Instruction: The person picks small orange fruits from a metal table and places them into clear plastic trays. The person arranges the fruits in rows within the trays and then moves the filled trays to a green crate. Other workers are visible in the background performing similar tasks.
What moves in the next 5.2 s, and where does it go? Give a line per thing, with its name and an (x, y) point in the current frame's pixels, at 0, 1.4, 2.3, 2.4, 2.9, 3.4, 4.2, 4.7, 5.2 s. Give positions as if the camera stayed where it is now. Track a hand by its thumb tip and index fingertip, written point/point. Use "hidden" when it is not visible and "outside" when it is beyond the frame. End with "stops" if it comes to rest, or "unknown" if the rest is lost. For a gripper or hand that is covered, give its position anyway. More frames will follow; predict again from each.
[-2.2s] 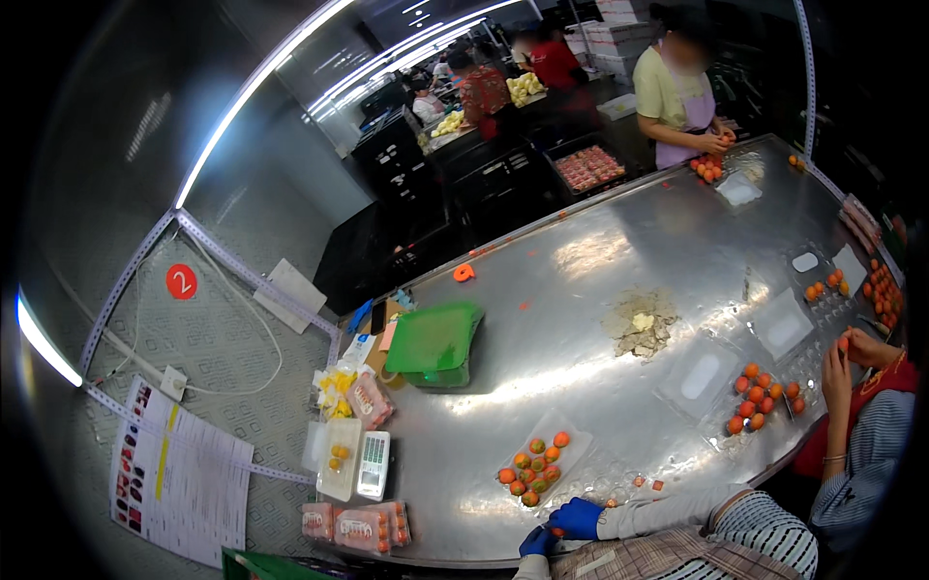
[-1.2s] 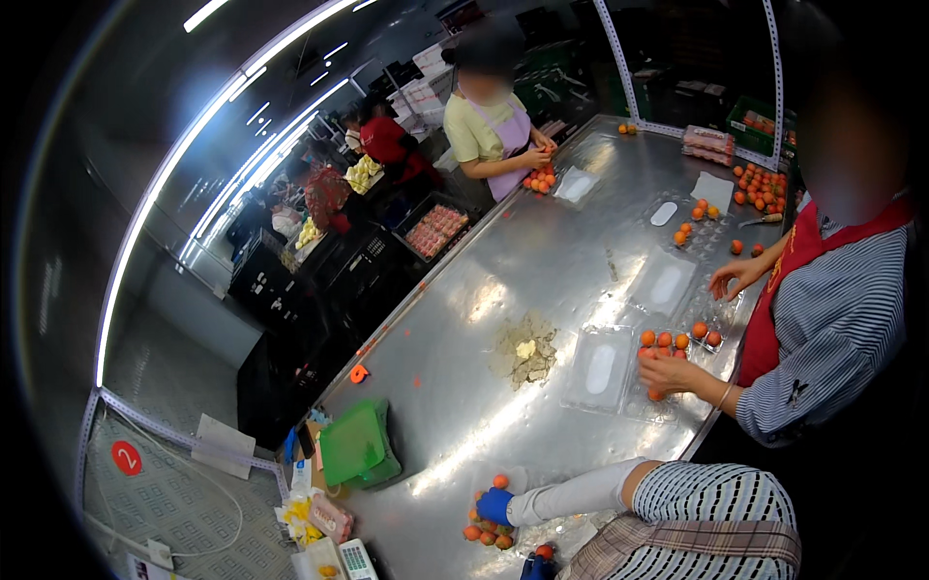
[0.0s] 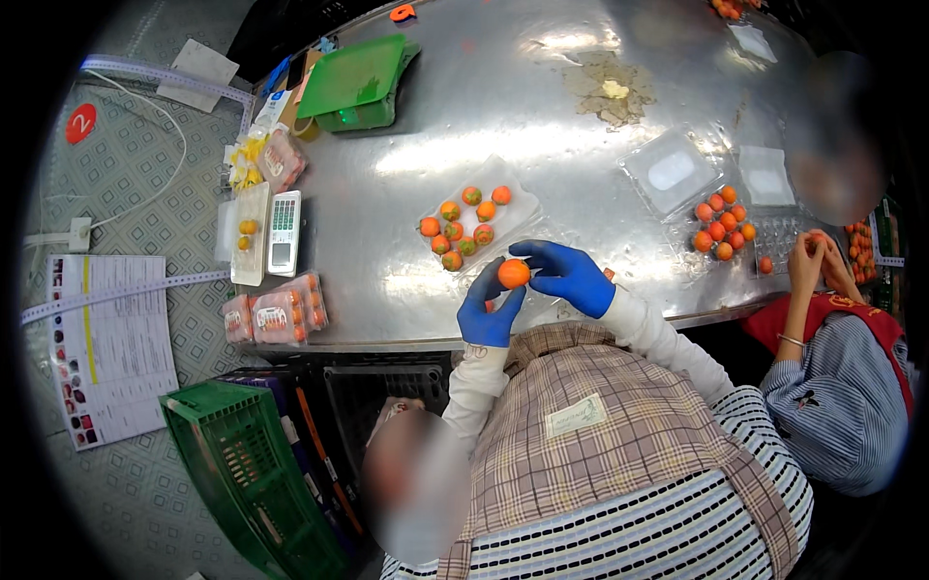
small orange fruit: (514, 273) (530, 291) (547, 294) (549, 293) (616, 270) (680, 230) stops
small orange fruit: (483, 233) (483, 233) (483, 233) (483, 233) (483, 233) (483, 233) (481, 234) (510, 275) (528, 280)
left hand: (520, 291)/(497, 260) (501, 277)/(545, 278) (518, 286)/(545, 290) (519, 287)/(538, 287) (541, 295)/(549, 282) (537, 300)/(540, 287) (484, 300)/(498, 291) (492, 280)/(515, 262) (528, 302)/(511, 262)
right hand: (534, 280)/(520, 249) (545, 304)/(528, 271) (556, 304)/(546, 274) (555, 305)/(549, 275) (609, 287)/(616, 262) (682, 232)/(684, 228) (488, 246)/(484, 226) (528, 290)/(520, 252) (532, 295)/(530, 258)

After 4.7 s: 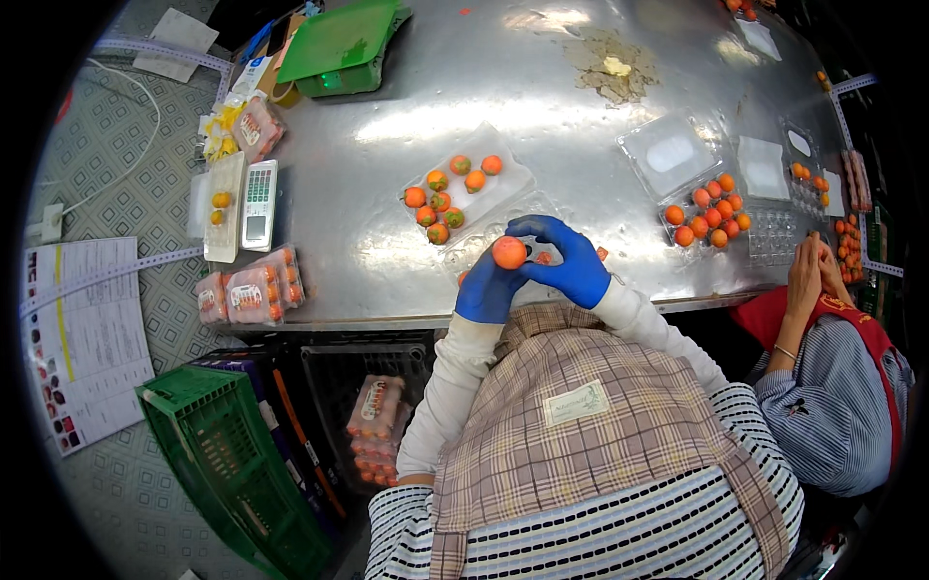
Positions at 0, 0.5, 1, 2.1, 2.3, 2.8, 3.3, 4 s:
small orange fruit: (508, 252) (527, 258) (530, 261) (489, 269) stops
small orange fruit: (453, 217) (453, 217) (453, 217) (455, 218) (457, 215) (502, 238) (524, 251) (715, 247)
small orange fruit: (437, 233) (437, 233) (437, 233) (437, 234) (440, 232) (498, 271) (511, 295) (531, 280)
left hand: (486, 256)/(510, 237) (523, 280)/(506, 238) (496, 272)/(501, 251) (453, 241)/(430, 226) (454, 241)/(434, 229) (515, 273)/(504, 242) (520, 272)/(512, 233) (520, 282)/(531, 259)
right hand: (524, 268)/(518, 227) (530, 274)/(528, 235) (534, 276)/(532, 240) (453, 230)/(465, 211) (458, 226)/(461, 207) (514, 255)/(497, 220) (552, 247)/(534, 244) (708, 251)/(720, 242)

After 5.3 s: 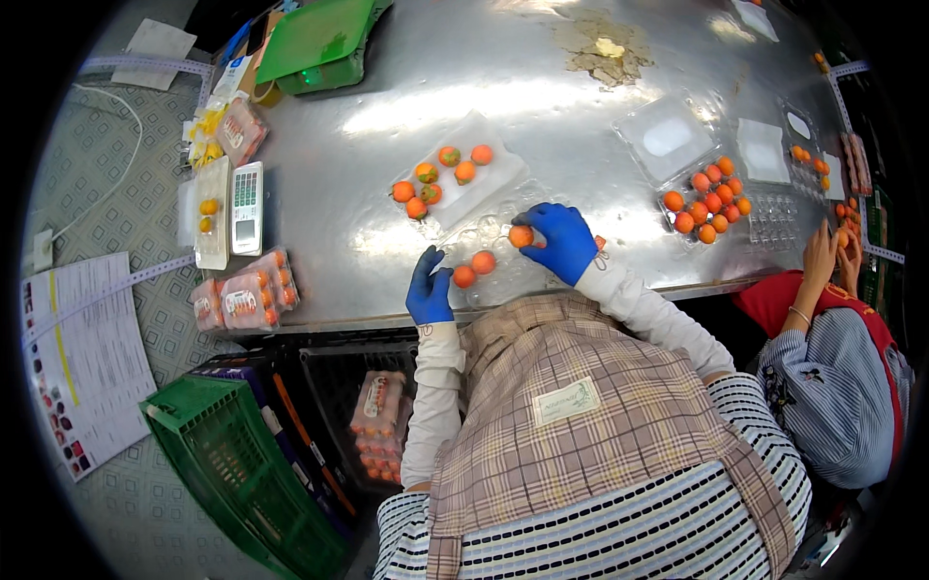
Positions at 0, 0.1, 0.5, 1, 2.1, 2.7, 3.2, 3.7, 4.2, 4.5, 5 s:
small orange fruit: (521, 235) (510, 246) stops
small orange fruit: (464, 171) (464, 171) (464, 171) (466, 177) (563, 226) (562, 242) stops
small orange fruit: (430, 193) (430, 193) (430, 193) (434, 192) (478, 251) (479, 300) stops
small orange fruit: (449, 155) (449, 155) (449, 155) (449, 155) (449, 155) (449, 155) (449, 155) (454, 194) (503, 215) (547, 215) (683, 192)
left hand: (444, 271)/(432, 248) (438, 272)/(426, 250) (418, 241)/(402, 222) (444, 205)/(428, 183) (470, 249)/(475, 225) (486, 307)/(476, 285) (463, 285)/(453, 269) (443, 215)/(466, 202) (498, 235)/(490, 205) (511, 248)/(501, 216) (476, 237)/(477, 218)
right hand: (526, 249)/(521, 225) (516, 255)/(507, 236) (505, 248)/(496, 229) (470, 177)/(460, 161) (566, 237)/(552, 212) (565, 248)/(559, 232) (476, 165)/(469, 144) (463, 201)/(448, 174) (535, 214)/(519, 204) (562, 223)/(558, 196) (687, 199)/(691, 182)

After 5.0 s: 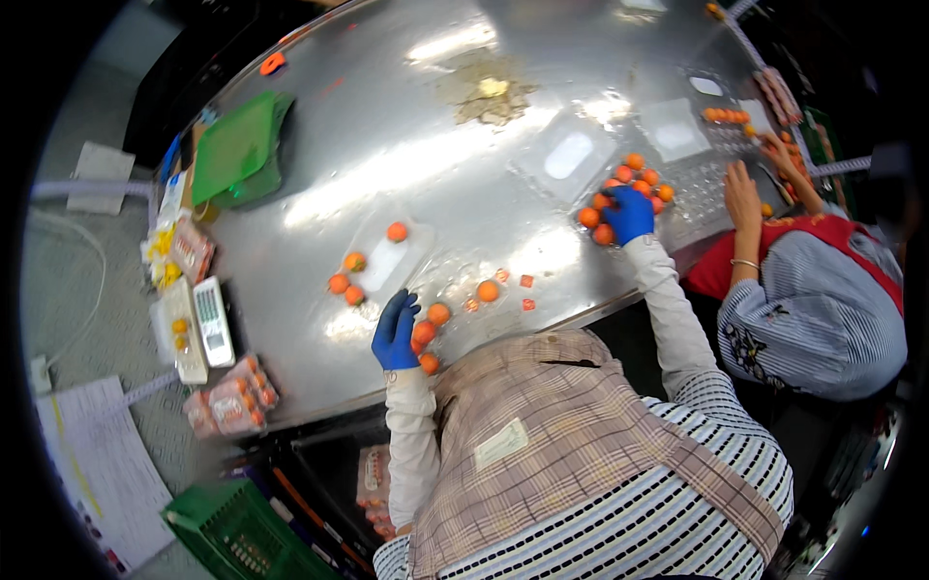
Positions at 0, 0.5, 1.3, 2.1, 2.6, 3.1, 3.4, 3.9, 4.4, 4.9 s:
small orange fruit: (354, 262) (354, 262) (362, 260) (452, 260) (451, 269) (471, 284) (485, 295) (490, 321) (507, 306) (507, 308)
small orange fruit: (338, 284) (338, 284) (342, 279) (323, 290) (298, 309) (424, 300) (444, 322) (451, 333) (449, 322) (431, 328)
small orange fruit: (354, 294) (354, 294) (354, 293) (326, 308) (315, 333) (432, 338) (439, 357) (450, 362) (446, 364) (435, 366)
thin white padding sheet: (388, 261) (388, 261) (388, 261) (351, 262) (354, 285) (361, 307) stops
left hand: (407, 311)/(405, 293) (349, 327)/(338, 313) (365, 297)/(344, 271) (327, 294)/(324, 283) (298, 308)/(295, 299) (415, 297)/(415, 286) (429, 317)/(443, 295) (449, 330)/(441, 293) (448, 338)/(438, 302) (439, 343)/(433, 314)
right hand: (608, 207)/(608, 188) (592, 173)/(588, 157) (368, 266)/(357, 253) (452, 254)/(433, 257) (454, 273)/(438, 262) (439, 316)/(431, 283) (461, 301)/(446, 283) (466, 348)/(449, 311) (481, 317)/(464, 288) (486, 297)/(470, 279)

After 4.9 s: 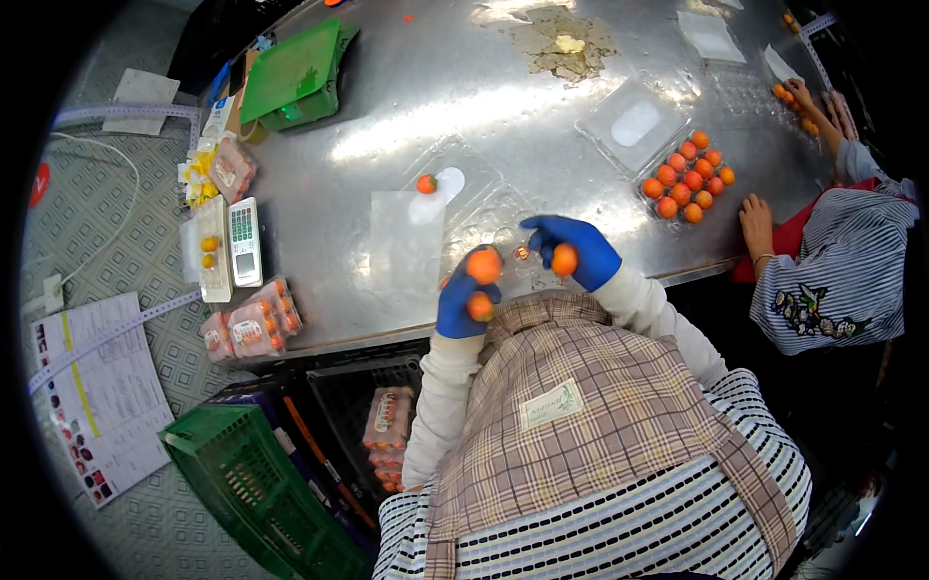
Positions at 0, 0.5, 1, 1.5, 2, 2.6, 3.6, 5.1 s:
small orange fruit: (425, 184) (425, 184) (425, 184) (425, 184) (425, 184) (469, 163) (491, 270) (680, 230)
small orange fruit: (563, 260) (549, 238) (544, 224) (530, 218) stops
small orange fruit: (483, 265) (446, 294) (460, 295) (459, 295) (406, 300) (409, 238) (506, 293) (506, 277)
small orange fruit: (480, 306) (458, 325) (467, 325) (467, 325) (420, 319) (409, 262) (492, 317) (499, 308)
thin white padding sheet: (406, 239) (406, 239) (406, 239) (406, 239) (406, 239) (428, 198) (437, 194) (437, 194)
left hand: (486, 284)/(483, 254) (468, 307)/(452, 280) (458, 304)/(466, 282) (446, 299)/(462, 281) (393, 298)/(406, 291) (404, 232)/(397, 227) (497, 284)/(501, 258) (486, 272)/(501, 264)
right hand: (542, 244)/(527, 225) (554, 253)/(544, 221) (537, 244)/(540, 214) (530, 234)/(525, 206) (485, 196)/(474, 173) (486, 177)/(466, 152) (514, 271)/(485, 242) (671, 231)/(681, 222)

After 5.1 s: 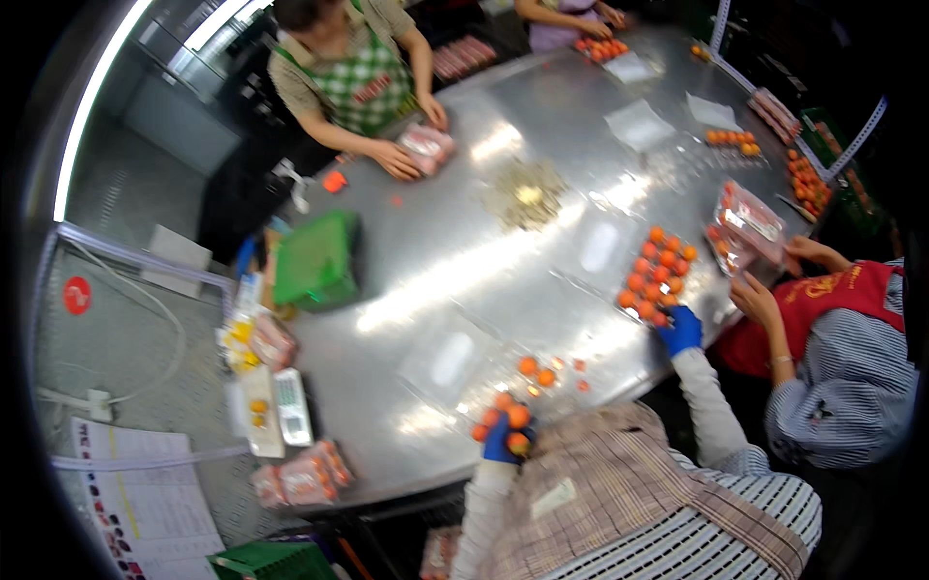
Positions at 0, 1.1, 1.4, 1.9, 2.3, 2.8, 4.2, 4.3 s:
small orange fruit: (660, 319) (652, 299) (649, 292) (654, 319) stops
small orange fruit: (518, 416) (524, 406) (522, 409) (525, 403) (529, 409) (536, 396) (526, 399) (521, 398)
small orange fruit: (518, 444) (526, 431) (524, 434) (530, 427) (531, 431) (514, 431) (518, 417) (518, 417)
left hand: (499, 417)/(512, 406) (501, 408)/(525, 404) (501, 407)/(525, 403) (504, 405)/(523, 397) (514, 415)/(524, 391) (526, 437)/(508, 410) (525, 423)/(514, 406) (523, 423)/(513, 406)
right hand: (656, 323)/(662, 311) (647, 296)/(650, 282) (644, 296)/(647, 283) (566, 366)/(555, 341) (530, 426)/(513, 404) (539, 393)/(525, 388) (534, 398)/(516, 388) (527, 399)/(512, 385)

